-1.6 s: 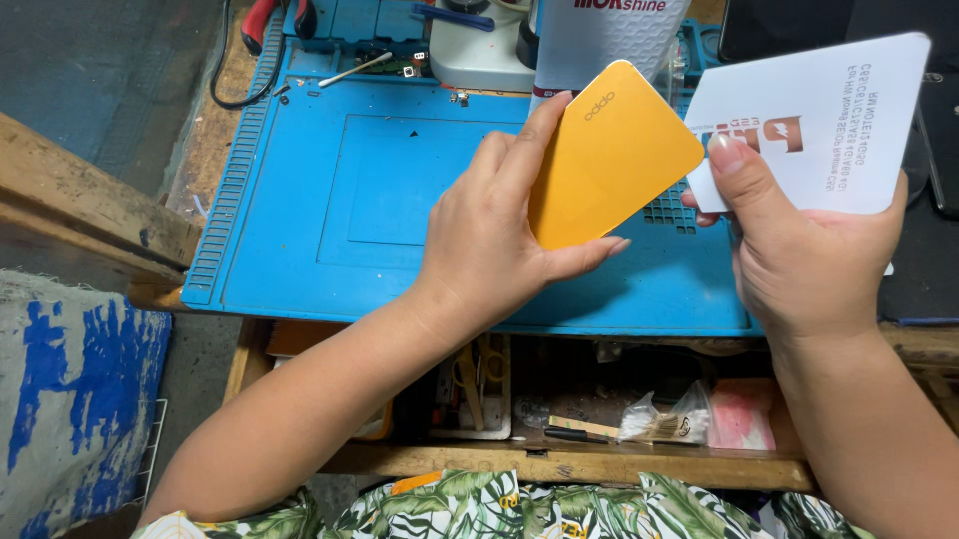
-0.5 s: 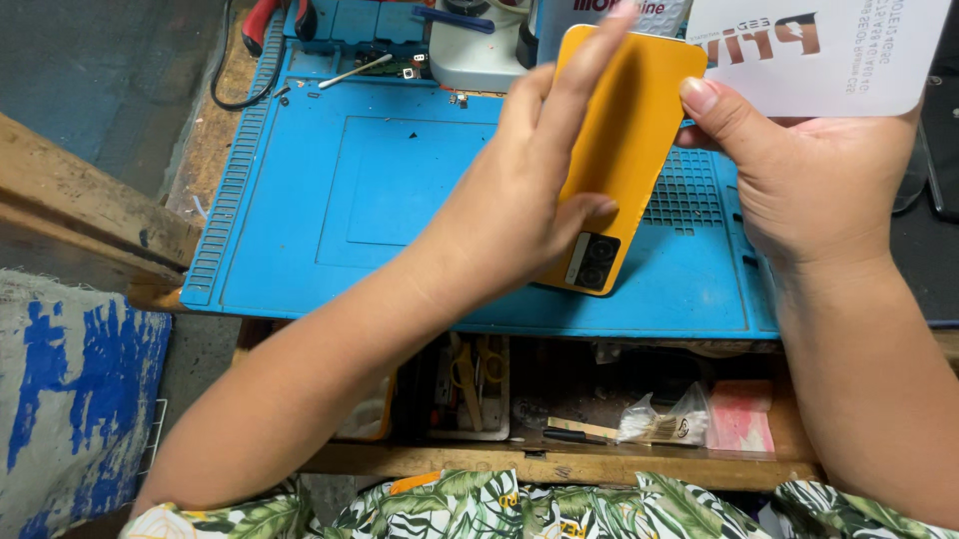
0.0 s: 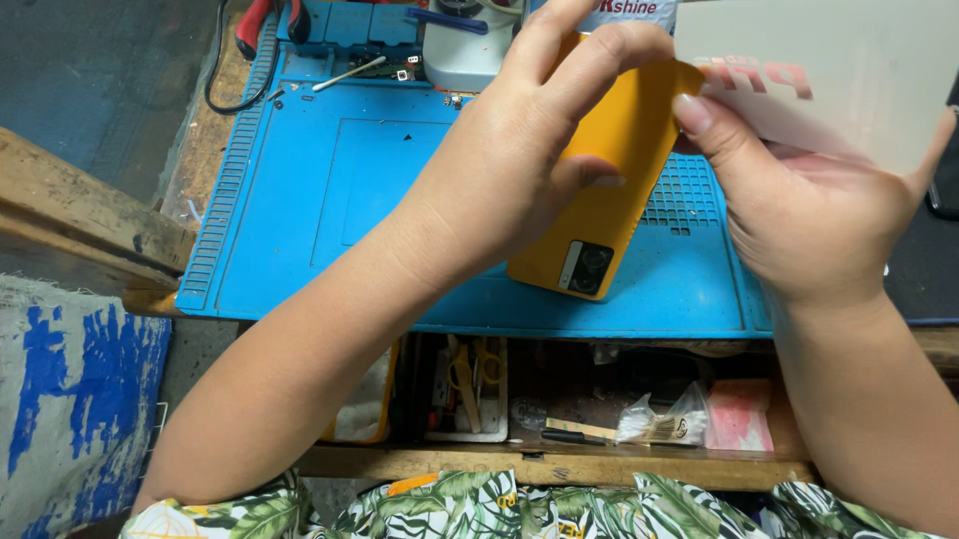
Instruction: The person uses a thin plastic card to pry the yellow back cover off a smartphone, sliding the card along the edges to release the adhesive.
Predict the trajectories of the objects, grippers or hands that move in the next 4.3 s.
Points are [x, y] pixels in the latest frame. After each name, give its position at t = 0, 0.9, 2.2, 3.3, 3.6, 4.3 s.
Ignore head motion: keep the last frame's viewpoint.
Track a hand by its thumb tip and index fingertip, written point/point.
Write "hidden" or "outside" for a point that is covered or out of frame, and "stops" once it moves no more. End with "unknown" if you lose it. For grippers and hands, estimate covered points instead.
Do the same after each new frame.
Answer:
smartphone body: [607, 168] [614, 166] [605, 168] [602, 156] [578, 158] [517, 151]
yellow phone back cover: [610, 168] [599, 178] [584, 189] [596, 170] [570, 172] [518, 172]
thin white plastic card: [817, 78] [843, 69] [777, 145] [729, 179] [785, 173] [656, 255]
left hand: [608, 174]/[647, 60] [612, 181]/[636, 74] [604, 191]/[595, 97] [600, 171]/[609, 63] [575, 157]/[566, 65] [510, 155]/[483, 100]
right hand: [700, 118]/[755, 97] [789, 77]/[780, 76] [693, 166]/[705, 161] [669, 214]/[674, 191] [720, 191]/[751, 141] [559, 232]/[588, 163]

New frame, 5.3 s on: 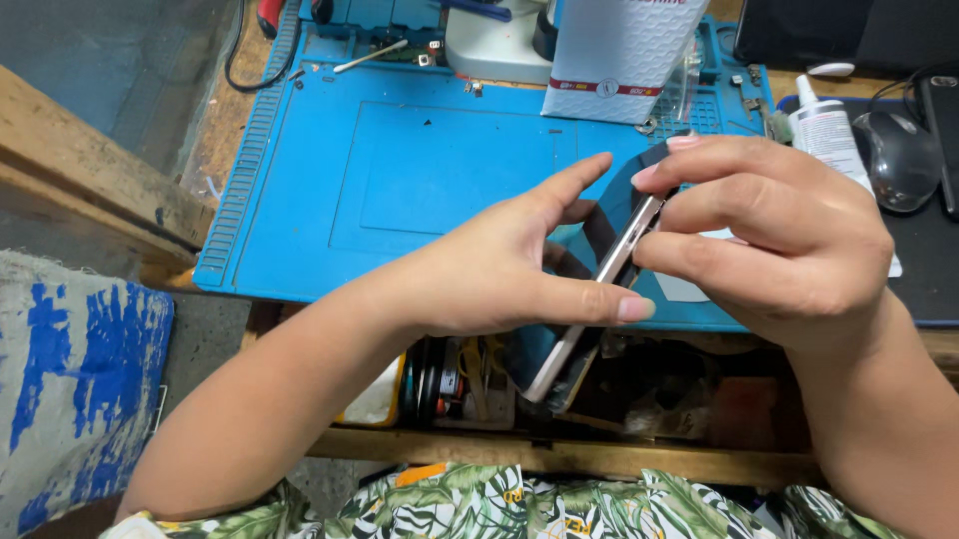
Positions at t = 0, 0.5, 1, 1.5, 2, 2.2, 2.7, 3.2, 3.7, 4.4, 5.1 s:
smartphone body: [592, 273] [596, 231] [607, 237] [588, 230] [586, 237] [585, 242] [594, 246] [625, 253] [629, 247] [610, 236] [565, 224]
yellow phone back cover: [611, 292] [622, 252] [629, 252] [612, 246] [615, 256] [619, 259] [622, 265] [649, 264] [653, 261] [630, 254] [582, 242]
thin white plastic card: [686, 277] [686, 277] [686, 277] [686, 277] [686, 277] [686, 277] [686, 277] [686, 277] [686, 277] [686, 277] [695, 246]
left hand: [614, 315]/[597, 165] [614, 260]/[603, 125] [629, 275]/[613, 118] [597, 276]/[612, 124] [589, 286]/[630, 155] [591, 292]/[634, 167] [597, 304]/[641, 164] [643, 302]/[627, 135] [648, 302]/[620, 136] [621, 271]/[619, 142] [574, 238]/[622, 174]
right hand: [651, 255]/[645, 234] [647, 217]/[645, 211] [682, 192]/[671, 150] [656, 201]/[650, 152] [667, 208]/[650, 163] [670, 225]/[655, 175] [675, 221]/[661, 182] [669, 246]/[683, 178] [663, 197]/[674, 152] [699, 275]/[701, 180] [704, 300]/[681, 182]

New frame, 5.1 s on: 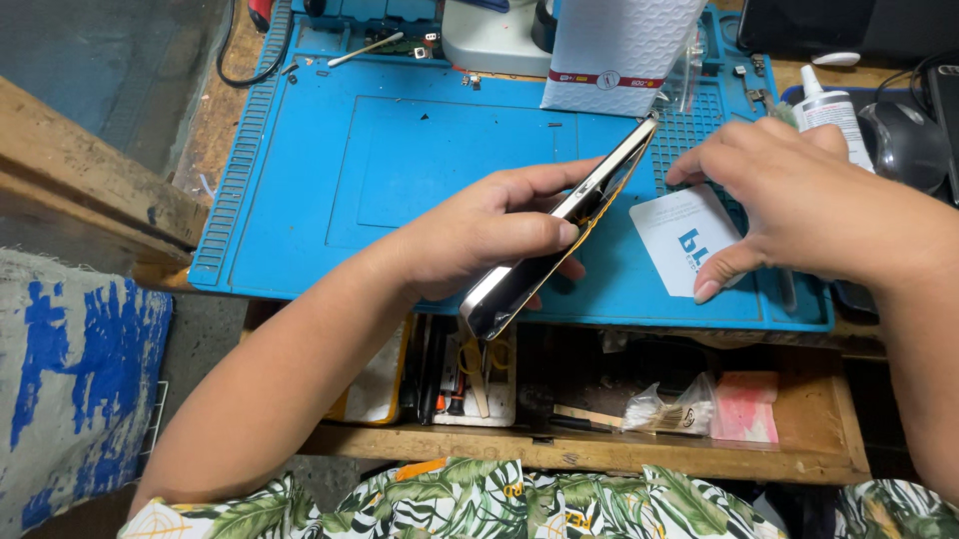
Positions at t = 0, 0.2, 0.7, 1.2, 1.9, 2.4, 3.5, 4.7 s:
smartphone body: [557, 222] [558, 224] [565, 226] [565, 228] [554, 229] [541, 233] [542, 225] [543, 224]
yellow phone back cover: [575, 240] [575, 241] [580, 244] [580, 248] [554, 257] [549, 257] stops
thin white plastic card: [686, 241] [702, 238] [726, 173] [678, 183] [719, 159] [721, 151] [770, 135] [745, 163]
left hand: [566, 235]/[614, 171] [570, 236]/[624, 167] [575, 239]/[630, 169] [576, 238]/[628, 169] [563, 231]/[622, 202] [559, 234]/[629, 181] [546, 234]/[627, 177] [548, 230]/[626, 180]
right hand: [699, 295]/[674, 178] [713, 274]/[692, 185] [737, 167]/[723, 159] [715, 152]/[670, 153] [688, 159]/[690, 144] [678, 180]/[667, 154] [675, 153]/[690, 144] [697, 152]/[694, 153]

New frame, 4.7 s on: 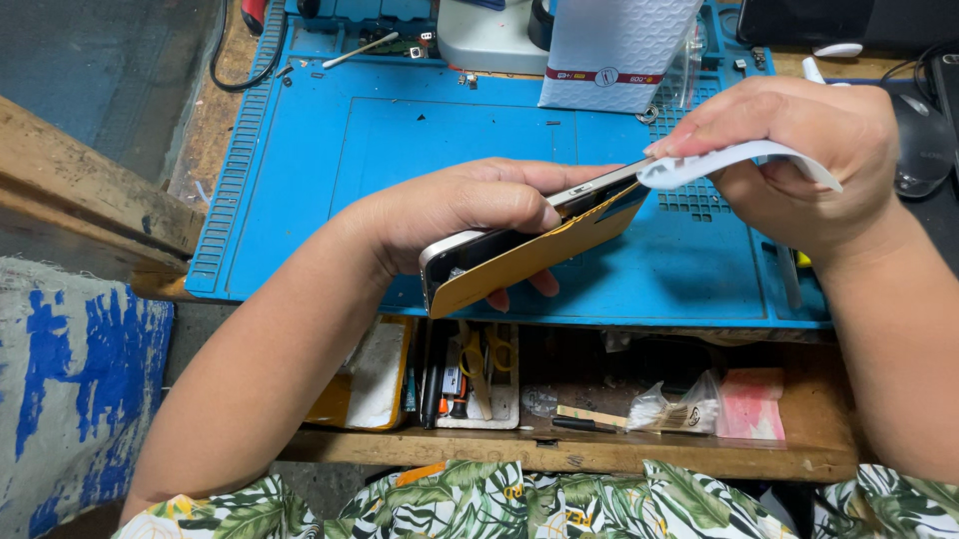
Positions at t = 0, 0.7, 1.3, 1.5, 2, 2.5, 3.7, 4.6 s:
smartphone body: [539, 223] [508, 188] [499, 181] [495, 179] [514, 198] [553, 214] [564, 223] [551, 241]
yellow phone back cover: [542, 252] [541, 188] [529, 173] [520, 167] [532, 173] [564, 165] [650, 131] [612, 204]
thin white plastic card: [742, 157] [728, 203] [687, 202] stops
left hand: [544, 229]/[623, 177] [514, 136]/[550, 77] [489, 155]/[465, 90] [484, 155]/[460, 87] [511, 183]/[493, 100] [532, 215]/[543, 116] [539, 231]/[582, 138] [530, 249]/[578, 140]
right hand: [694, 148]/[690, 148] [718, 216]/[710, 163] [566, 295]/[568, 195] [581, 265]/[566, 207] [600, 277]/[570, 221] [676, 234]/[622, 180] [713, 153]/[690, 134] [635, 190]/[624, 137]

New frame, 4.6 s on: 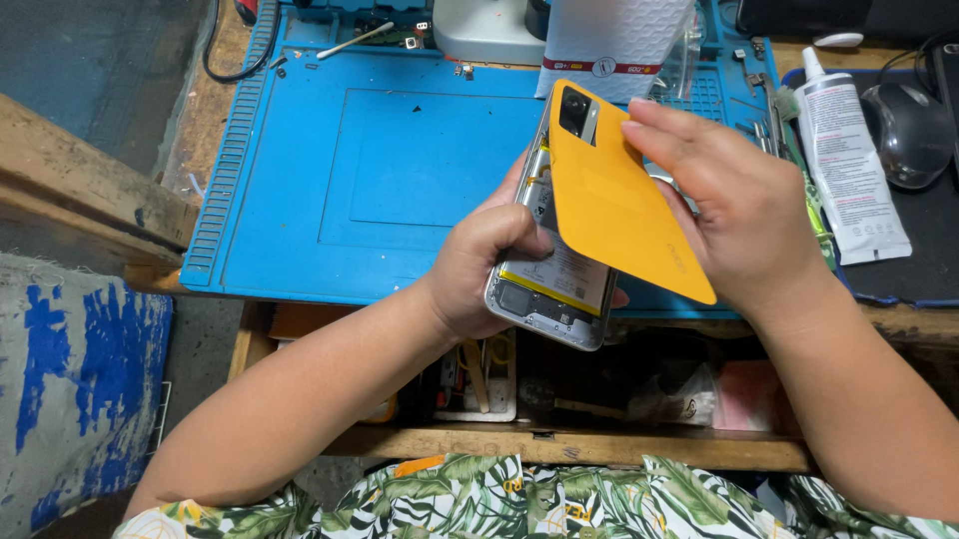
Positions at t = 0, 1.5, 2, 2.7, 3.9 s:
smartphone body: [554, 232] [602, 230] [649, 172] [606, 187] [603, 160]
yellow phone back cover: [617, 195] [632, 245] [707, 159] [669, 154] [670, 213]
left hand: [533, 240]/[582, 128] [614, 318]/[596, 129] [563, 270]/[608, 94] [585, 341]/[624, 81] [576, 307]/[616, 71]
right hand: [641, 180]/[631, 125] [680, 172]/[660, 108] [700, 179]/[687, 73] [673, 178]/[703, 104] [707, 212]/[734, 174]

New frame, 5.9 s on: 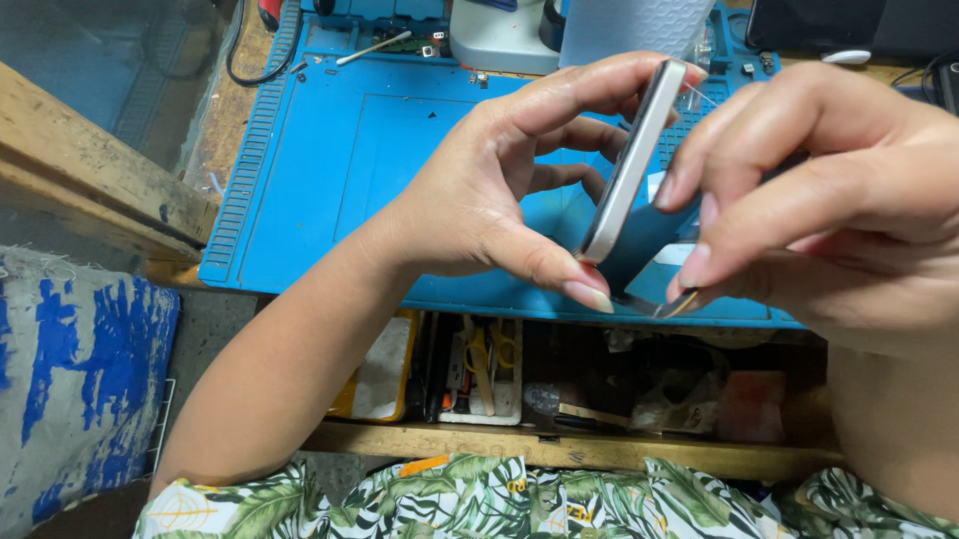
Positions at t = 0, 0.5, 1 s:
smartphone body: [626, 165] [607, 144] [576, 146]
yellow phone back cover: [659, 247] [702, 185] [728, 200]
left hand: [585, 307]/[647, 83] [571, 279]/[618, 73] [562, 222]/[602, 56]
right hand: [670, 300]/[702, 258] [715, 177]/[776, 140] [759, 157]/[787, 86]

